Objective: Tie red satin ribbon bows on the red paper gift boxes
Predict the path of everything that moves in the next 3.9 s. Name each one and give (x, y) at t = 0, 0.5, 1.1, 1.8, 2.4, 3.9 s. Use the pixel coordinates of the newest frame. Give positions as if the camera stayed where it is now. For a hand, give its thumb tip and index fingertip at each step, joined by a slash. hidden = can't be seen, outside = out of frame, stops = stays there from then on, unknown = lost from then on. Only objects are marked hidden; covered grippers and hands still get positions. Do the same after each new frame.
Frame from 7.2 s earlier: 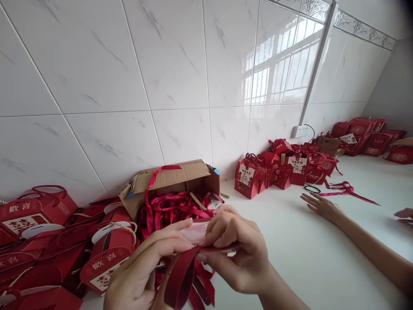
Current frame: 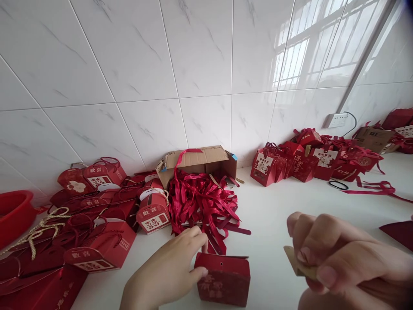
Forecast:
red gift box with gold calligraphy: (223, 279) (225, 281) (224, 280) (218, 248) (202, 228) (218, 218)
gold strap handle: (298, 262) (295, 263) (295, 263) (258, 223) (222, 226) hidden
left hand: (199, 270)/(207, 258) (208, 274)/(211, 269) (199, 272)/(205, 254) (207, 215)/(205, 210) (190, 200)/(191, 201) (230, 221)/(207, 198)
right hand: (321, 274)/(324, 291) (316, 277)/(321, 295) (315, 279)/(317, 292) (255, 224)/(256, 222) (218, 207)/(219, 209) (221, 204)/(234, 209)

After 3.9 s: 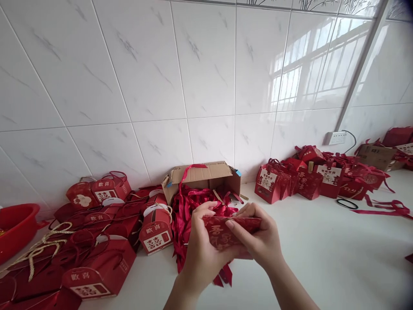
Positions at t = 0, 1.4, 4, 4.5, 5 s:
red gift box with gold calligraphy: (229, 236) (230, 247) (237, 247) stops
gold strap handle: hidden (209, 263) (225, 270) (229, 260) (226, 253)
left hand: (238, 241)/(215, 215) (206, 245)/(220, 233) unknown
right hand: (229, 222)/(242, 227) (234, 258)/(243, 250) (241, 257)/(254, 256) (240, 250)/(258, 252) (237, 245)/(255, 248)

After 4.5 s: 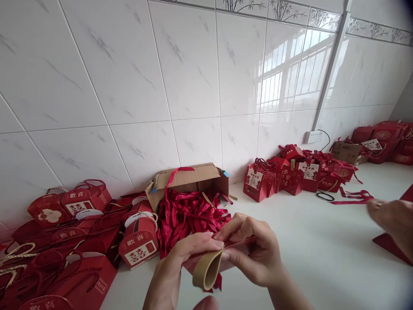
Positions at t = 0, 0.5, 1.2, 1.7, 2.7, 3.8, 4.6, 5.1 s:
red gift box with gold calligraphy: (219, 255) (220, 254) (212, 284) (228, 260) (326, 200) stops
gold strap handle: (206, 270) (204, 262) (196, 235) (216, 213) (327, 182) stops
small red gift box with rope handle: (139, 242) (139, 242) (139, 242) (139, 242) (139, 242) hidden (186, 272) (185, 280)
right hand: (222, 257)/(239, 256) (219, 251)/(237, 252) (199, 271)/(201, 253) (215, 226)/(220, 228) (227, 213)/(221, 209) (245, 203)/(240, 183) (245, 207)/(235, 187) (242, 206)/(236, 179)

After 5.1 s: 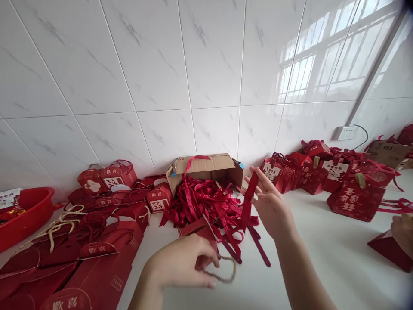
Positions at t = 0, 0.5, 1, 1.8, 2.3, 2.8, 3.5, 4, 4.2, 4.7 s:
red satin ribbon: (248, 200) (233, 199) (220, 206) (227, 207) (227, 221) (223, 228) (223, 225) stops
right hand: (259, 194)/(255, 169) (262, 191)/(247, 168) (227, 202)/(220, 197) (225, 205)/(230, 211) (225, 220)/(226, 224) (227, 228)/(226, 230) (222, 222)/(225, 227) stops

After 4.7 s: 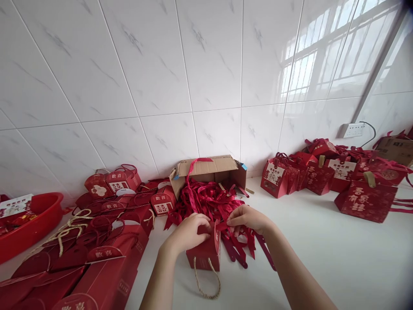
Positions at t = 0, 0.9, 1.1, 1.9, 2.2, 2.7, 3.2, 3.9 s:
small red gift box with rope handle: (204, 248) (204, 248) (204, 248) (204, 248) (201, 250) (199, 251) (205, 257) (208, 255)
red satin ribbon: (225, 226) (213, 219) (212, 229) (254, 248) (202, 222) (216, 233) (195, 232) (168, 230)
left hand: (210, 236)/(212, 236) (203, 214)/(202, 224) (205, 225)/(204, 233) (190, 232)/(187, 235) (192, 234)/(190, 234) (189, 231)/(192, 226) (192, 239)/(195, 230) (125, 213)/(122, 212)
right hand: (227, 224)/(230, 229) (217, 218)/(214, 219) (216, 230)/(212, 233) (276, 216)/(274, 220) (212, 225)/(214, 233) (206, 233)/(207, 240) (206, 236)/(208, 242) (230, 210)/(229, 211)

